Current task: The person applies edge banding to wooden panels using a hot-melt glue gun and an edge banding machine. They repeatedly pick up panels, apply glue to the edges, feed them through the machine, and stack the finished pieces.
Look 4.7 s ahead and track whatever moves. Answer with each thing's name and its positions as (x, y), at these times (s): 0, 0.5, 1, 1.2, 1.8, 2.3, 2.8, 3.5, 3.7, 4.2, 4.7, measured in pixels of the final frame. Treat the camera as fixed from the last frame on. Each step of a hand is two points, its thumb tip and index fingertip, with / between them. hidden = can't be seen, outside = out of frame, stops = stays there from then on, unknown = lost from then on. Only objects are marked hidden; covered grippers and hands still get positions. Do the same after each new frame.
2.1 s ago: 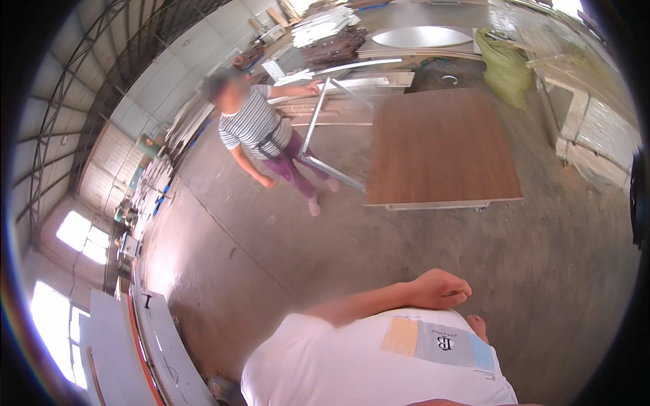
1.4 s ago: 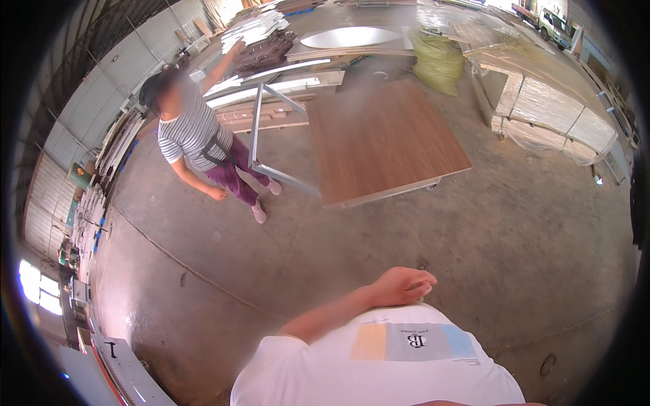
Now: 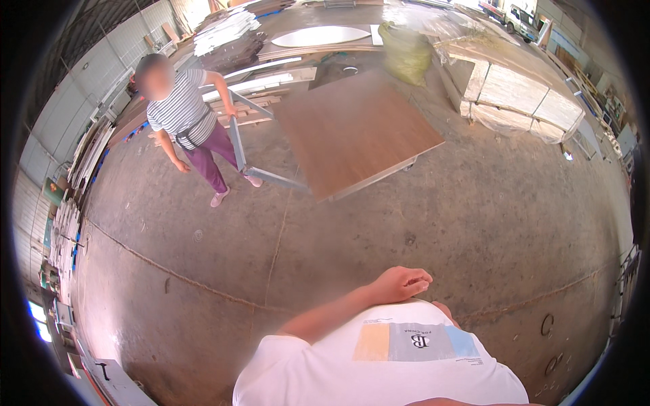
left hand: (425, 286)/(428, 281) (373, 202)/(364, 172) (399, 279)/(403, 271) (390, 274)/(393, 265) (355, 283)/(353, 274) (355, 314)/(356, 317) (373, 318)/(376, 320) (428, 313)/(426, 312) (449, 298)/(448, 295) (517, 252)/(513, 252) (558, 248)/(555, 248)

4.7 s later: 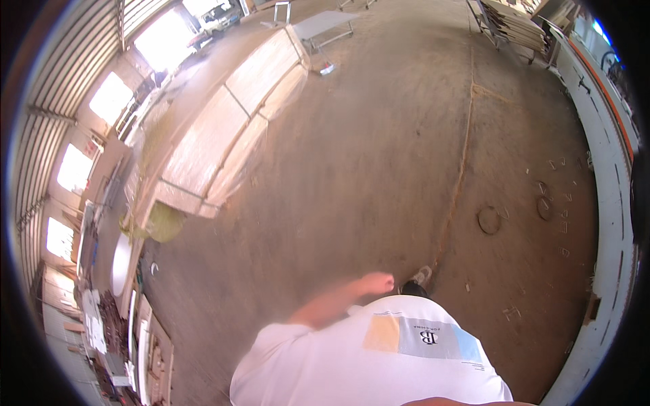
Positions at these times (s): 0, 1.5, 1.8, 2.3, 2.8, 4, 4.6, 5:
left hand: (392, 288)/(391, 285) (466, 114)/(465, 116) (480, 101)/(478, 104) (497, 72)/(495, 75) (514, 64)/(514, 67) (549, 51)/(548, 53) (558, 44)/(558, 46) (548, 34)/(548, 35)
right hand: (447, 332)/(445, 336) (528, 148)/(527, 149) (539, 108)/(538, 110) (541, 120)/(542, 124) (552, 97)/(552, 99) (568, 85)/(568, 86) (568, 52)/(568, 54) (564, 47)/(563, 49)

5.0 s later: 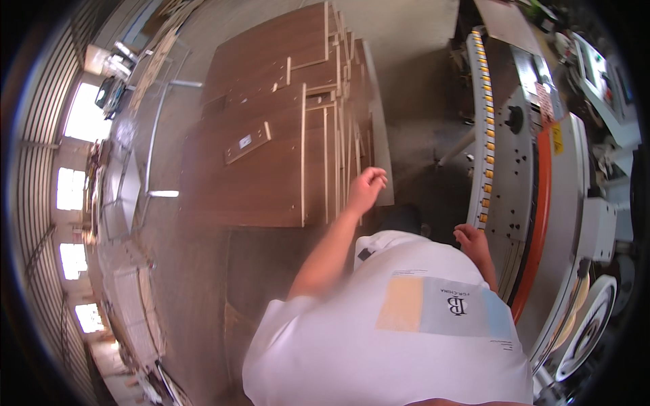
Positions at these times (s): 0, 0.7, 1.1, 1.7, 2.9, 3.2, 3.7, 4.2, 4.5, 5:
small brown wooden panel with white label: (247, 143) (258, 142) (320, 41) (483, 31) (497, 60) (488, 84) (416, 110) (479, 93) (492, 67) (501, 83)
left hand: (379, 180)/(383, 176) (263, 148)/(259, 129) (322, 48)/(307, 33) (479, 30)/(482, 12) (505, 46)/(513, 48) (580, 70)/(587, 74) unknown
right hand: (457, 234)/(456, 231) (462, 151)/(462, 150) (444, 77)/(445, 70) (476, 52)/(479, 51) (486, 58)/(491, 68) (480, 79)/(482, 89) (408, 96)/(404, 104) (466, 85)/(467, 94) (478, 74)/(481, 83) (500, 86)/(502, 95)

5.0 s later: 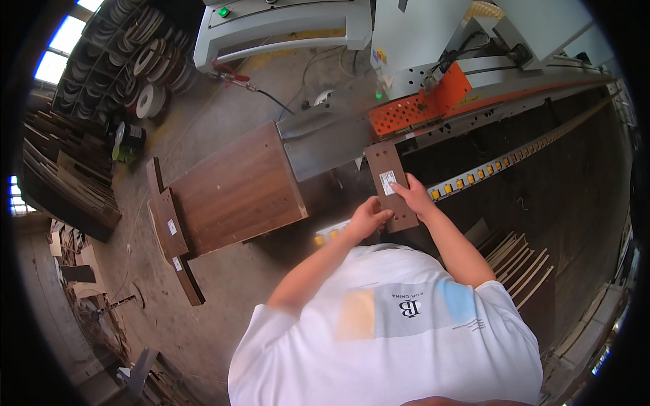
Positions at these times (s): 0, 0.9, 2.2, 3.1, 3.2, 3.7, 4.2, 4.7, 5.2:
small brown wooden panel with white label: (391, 186) (418, 151) hidden hidden hidden hidden hidden hidden hidden
air blow gun with red handle and hose: (233, 78) (233, 78) (233, 80) (348, 336) (340, 348) (387, 345) (371, 373) (474, 351) (460, 308)
left hand: (390, 210)/(387, 202) (415, 159)/(398, 144) (231, 74)/(233, 76) (333, 323)/(338, 315) (329, 339)/(334, 332) (380, 346)/(379, 340) (367, 374)/(367, 366) (468, 357)/(459, 350) (461, 317)/(452, 315)
right hand: (395, 186)/(394, 177) (435, 176)/(437, 167) (423, 279)/(426, 274) (383, 355)/(374, 344) (380, 371)/(369, 364) (341, 378)/(341, 370) (290, 348)/(293, 344) (303, 357)/(302, 352) (285, 349)/(283, 345)

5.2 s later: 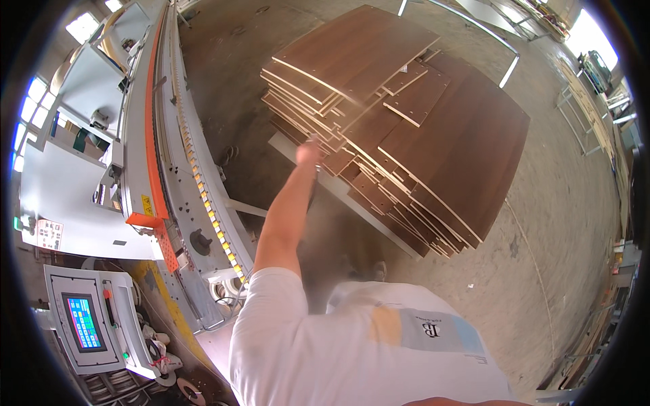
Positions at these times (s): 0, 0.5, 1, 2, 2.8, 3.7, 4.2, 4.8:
air blow gun with red handle and hose: (315, 145) (324, 184) (319, 219) (315, 194) (288, 132) (283, 171) (311, 197) (344, 242)
left hand: (325, 139)/(329, 149) (327, 188)/(327, 196) (328, 220)/(331, 230) (318, 186)/(325, 194) (285, 122)/(294, 127) (284, 158)/(292, 164) (313, 196)/(318, 204) (356, 236)/(360, 241)
right hand: (441, 306)/(439, 308) (441, 284)/(440, 285) (440, 281)/(439, 282) (441, 280)/(440, 281) (445, 281)/(444, 283) (444, 285)/(445, 285) (438, 273)/(438, 273) (443, 273)/(442, 273)

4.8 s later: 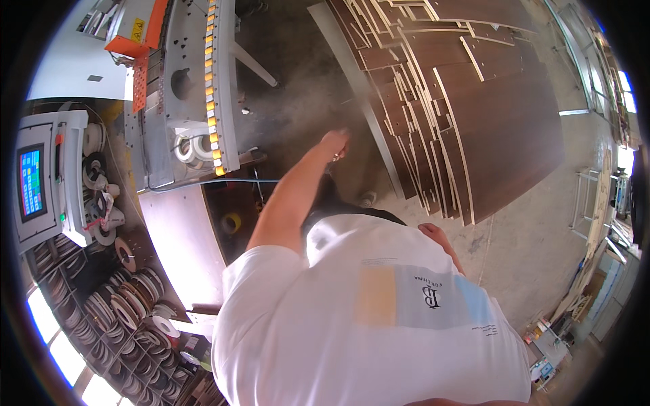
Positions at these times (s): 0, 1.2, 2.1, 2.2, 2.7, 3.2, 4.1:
air blow gun with red handle and hose: (342, 140) (391, 244) (385, 248) (393, 252) (367, 237) (402, 236) (365, 155)
left hand: (359, 139)/(360, 147) (391, 249)/(381, 256) (388, 252)/(382, 258) (392, 256)/(384, 263) (379, 245)/(377, 247) (402, 241)/(400, 246) (369, 161)/(367, 168)
right hand: (421, 228)/(419, 226) (428, 262)/(426, 260) (426, 289)/(425, 286) (426, 290)/(425, 287) (434, 278)/(432, 276) (444, 267)/(441, 265) (439, 252)/(437, 251)

